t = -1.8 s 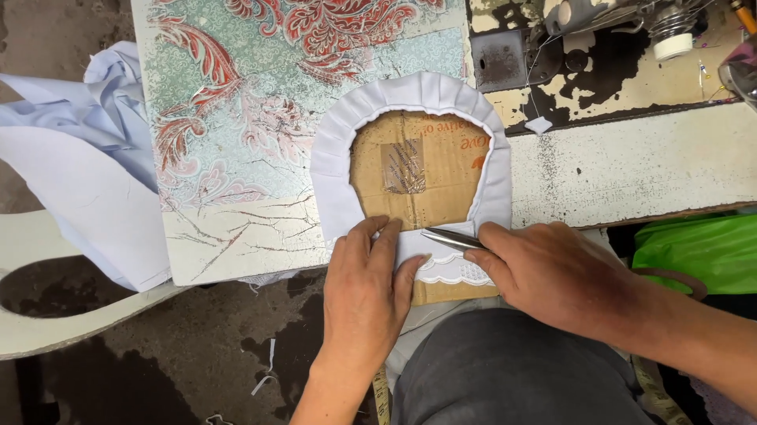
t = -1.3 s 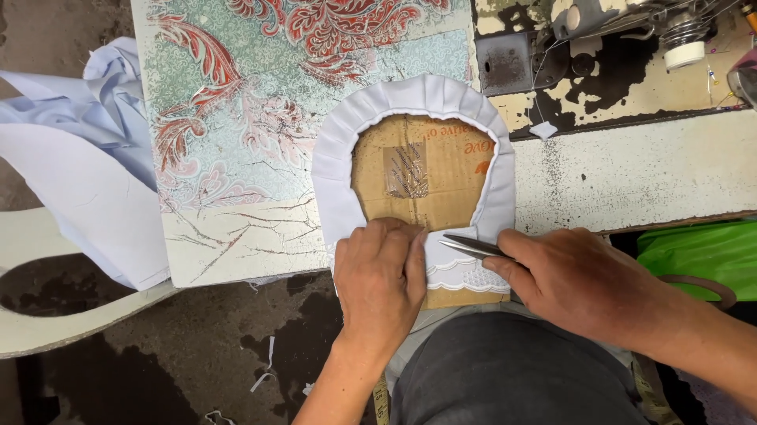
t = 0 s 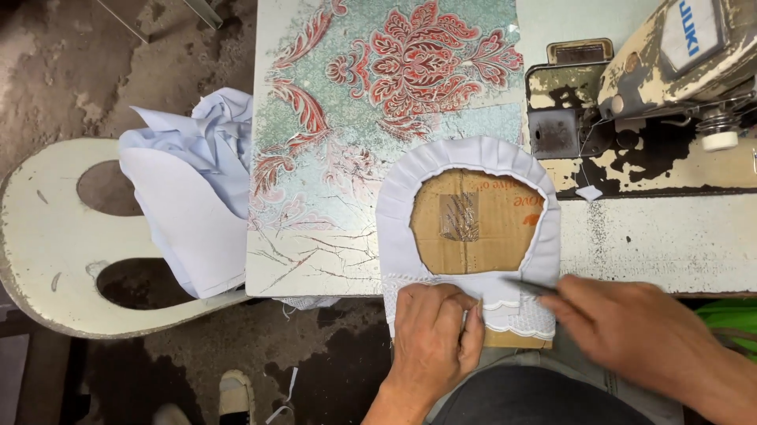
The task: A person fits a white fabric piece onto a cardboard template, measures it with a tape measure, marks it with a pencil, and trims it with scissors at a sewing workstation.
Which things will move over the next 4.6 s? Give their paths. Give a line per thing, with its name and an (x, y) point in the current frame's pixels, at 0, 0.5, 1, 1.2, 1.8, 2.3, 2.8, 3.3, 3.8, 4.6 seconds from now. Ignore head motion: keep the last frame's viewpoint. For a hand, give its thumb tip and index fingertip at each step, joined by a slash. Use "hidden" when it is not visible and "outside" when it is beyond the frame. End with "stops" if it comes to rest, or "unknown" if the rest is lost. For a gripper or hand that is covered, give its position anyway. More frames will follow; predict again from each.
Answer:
white pleated fabric piece with lace trim: (470, 153) (463, 154) (466, 155) (465, 158) stops
large black tailor's scissors: (558, 294) (636, 229) (670, 231) stops
left hand: (477, 305)/(466, 316) (443, 405)/(435, 399) (422, 332)/(420, 296) (428, 326)/(429, 290) (439, 311)/(421, 275) (422, 211)/(404, 199) (411, 203)/(408, 205) (472, 308)/(460, 286) (473, 304)/(465, 281) (496, 319)/(472, 283)
right hand: (549, 306)/(582, 318) (609, 231)/(617, 206) (484, 314)/(495, 298) (508, 300)/(504, 301) (489, 324)/(491, 313) (498, 312)/(499, 314) (500, 302)/(501, 309) (505, 302)/(503, 307) (547, 316)/(548, 299) (518, 264)/(515, 267)

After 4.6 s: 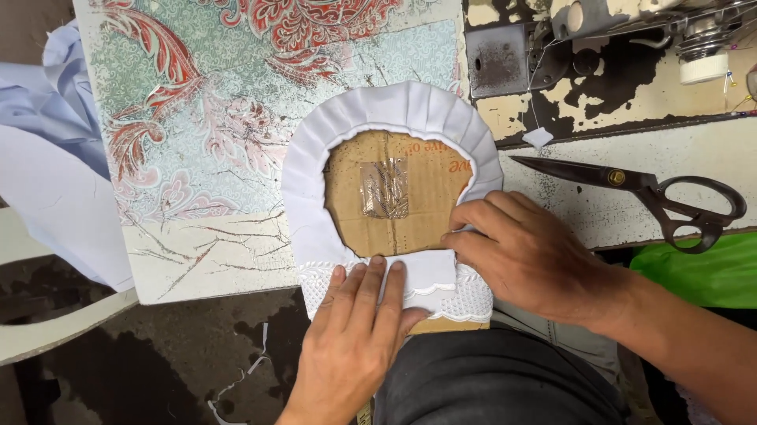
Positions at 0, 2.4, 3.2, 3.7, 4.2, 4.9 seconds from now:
right hand: (452, 240)/(449, 243) (733, 22)/(734, 29) outside (747, 18)/(744, 38) outside/(730, 80) (719, 139)/(694, 120)

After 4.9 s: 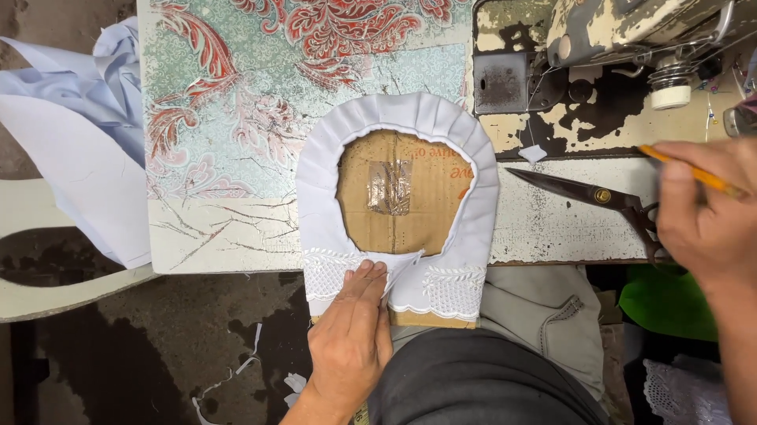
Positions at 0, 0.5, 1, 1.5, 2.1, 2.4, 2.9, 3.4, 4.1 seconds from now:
yellow pencil: (698, 174) (468, 274) (457, 276) (463, 270) (480, 240) (465, 255) (452, 256) (452, 251) (459, 243)
left hand: (375, 298)/(385, 276) (355, 295)/(361, 272) (352, 293)/(355, 284) (352, 293)/(357, 288) (378, 302)/(393, 276) (387, 297)/(397, 271) (389, 295)/(397, 268) (389, 292)/(397, 270) (383, 301)/(396, 273)
right hand: (682, 166)/(664, 150) (449, 278)/(428, 272) (426, 276)/(417, 264) (431, 267)/(419, 262) (451, 242)/(439, 241) (433, 250)/(424, 244) (418, 250)/(412, 244) (426, 245)/(417, 241) (432, 241)/(419, 239)

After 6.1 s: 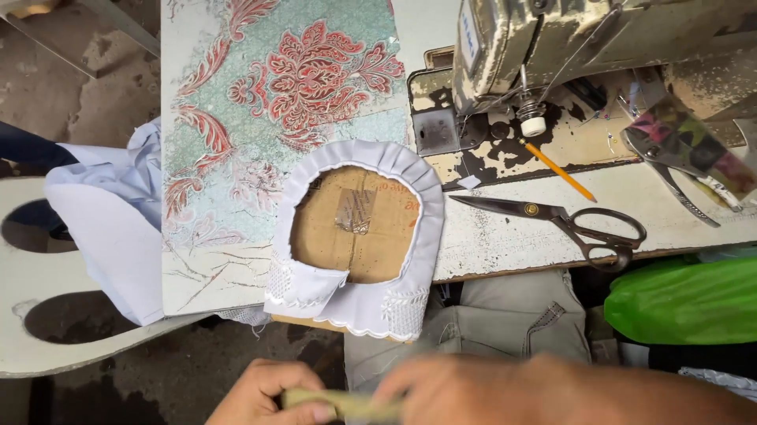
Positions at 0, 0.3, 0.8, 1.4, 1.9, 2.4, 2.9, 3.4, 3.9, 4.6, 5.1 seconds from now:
white pleated fabric piece with lace trim: (364, 155) (364, 155) (364, 155) (372, 146) (374, 160) (364, 170) (364, 172) (353, 179) (342, 185) (341, 180) (348, 178)
yellow tape measure: (341, 404) (407, 391) (431, 310) (584, 310) (465, 226) (452, 238) (447, 234) (440, 228) (437, 228) (450, 224) (451, 223)
left hand: (336, 412)/(324, 413) (411, 391)/(395, 397) (422, 298)/(413, 300) (416, 208)/(413, 207) (415, 237)/(415, 229) (410, 249)/(410, 258) (401, 250)/(404, 236) (392, 234)/(394, 244) (396, 247)/(387, 238) (404, 253)/(400, 245) (380, 289)/(371, 269)

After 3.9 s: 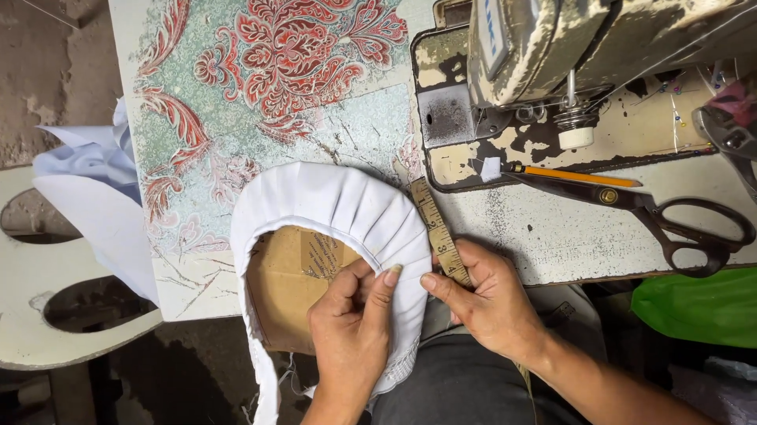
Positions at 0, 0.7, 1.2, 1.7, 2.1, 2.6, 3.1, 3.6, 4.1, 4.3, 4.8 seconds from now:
white pleated fabric piece with lace trim: (331, 196) (330, 190) (340, 182) (345, 175) (341, 180) (360, 176) (339, 180) (362, 175) (370, 171) stops
yellow tape measure: (442, 242) (459, 237) (460, 237) (453, 232) (456, 251) (484, 217) (461, 243) (433, 286) (439, 274) stops
left hand: (392, 275)/(384, 259) (400, 286)/(397, 273) (372, 332)/(363, 303) (372, 327)/(381, 296) (414, 288)/(430, 253) (403, 275)/(427, 244) (393, 271)/(417, 248) (411, 251)/(412, 251) (414, 235)/(403, 250) (413, 235)/(401, 248) (415, 233)/(403, 235)
right hand: (426, 278)/(427, 270) (437, 268)/(434, 252) (435, 262)/(439, 258) (437, 254)/(431, 235) (440, 270)/(446, 258) (473, 243)/(467, 235) (449, 275)/(448, 269) (461, 304)/(465, 305) (469, 291)/(481, 298) (470, 284)/(487, 294) (466, 282)/(476, 284)

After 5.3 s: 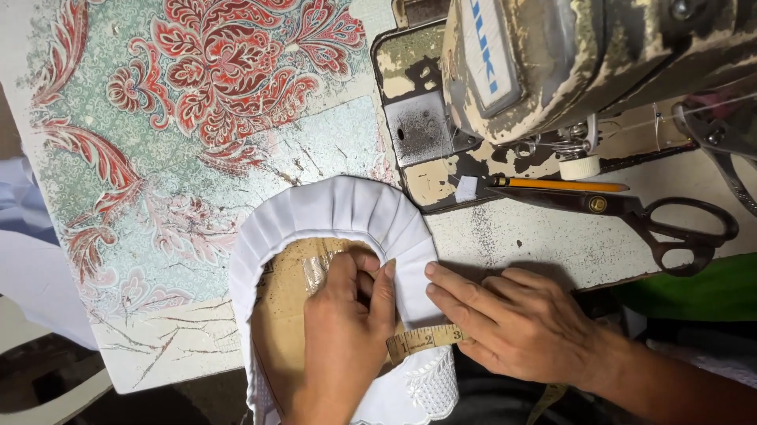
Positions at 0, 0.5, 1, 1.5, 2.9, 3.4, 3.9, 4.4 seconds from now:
white pleated fabric piece with lace trim: (337, 205) (327, 205) (328, 206) (326, 205) (306, 208) (282, 216) (292, 209) (319, 204)
yellow tape measure: (428, 338) (420, 323) (408, 329) (405, 312) (433, 343) (398, 342) (387, 349) (379, 357)
left hand: (390, 271)/(375, 276) (376, 289)/(393, 260) (381, 293)/(385, 264) (370, 307)/(388, 266) (368, 302)/(375, 276) (331, 355)/(275, 313) (338, 330)/(291, 297) (349, 327)/(305, 291)
right hand: (455, 323)/(433, 289) (449, 320)/(424, 288) (440, 315)/(427, 295) (445, 302)/(448, 302) (464, 316)/(405, 285) (449, 317)/(388, 300) (412, 334)/(379, 299) (411, 336)/(386, 294)

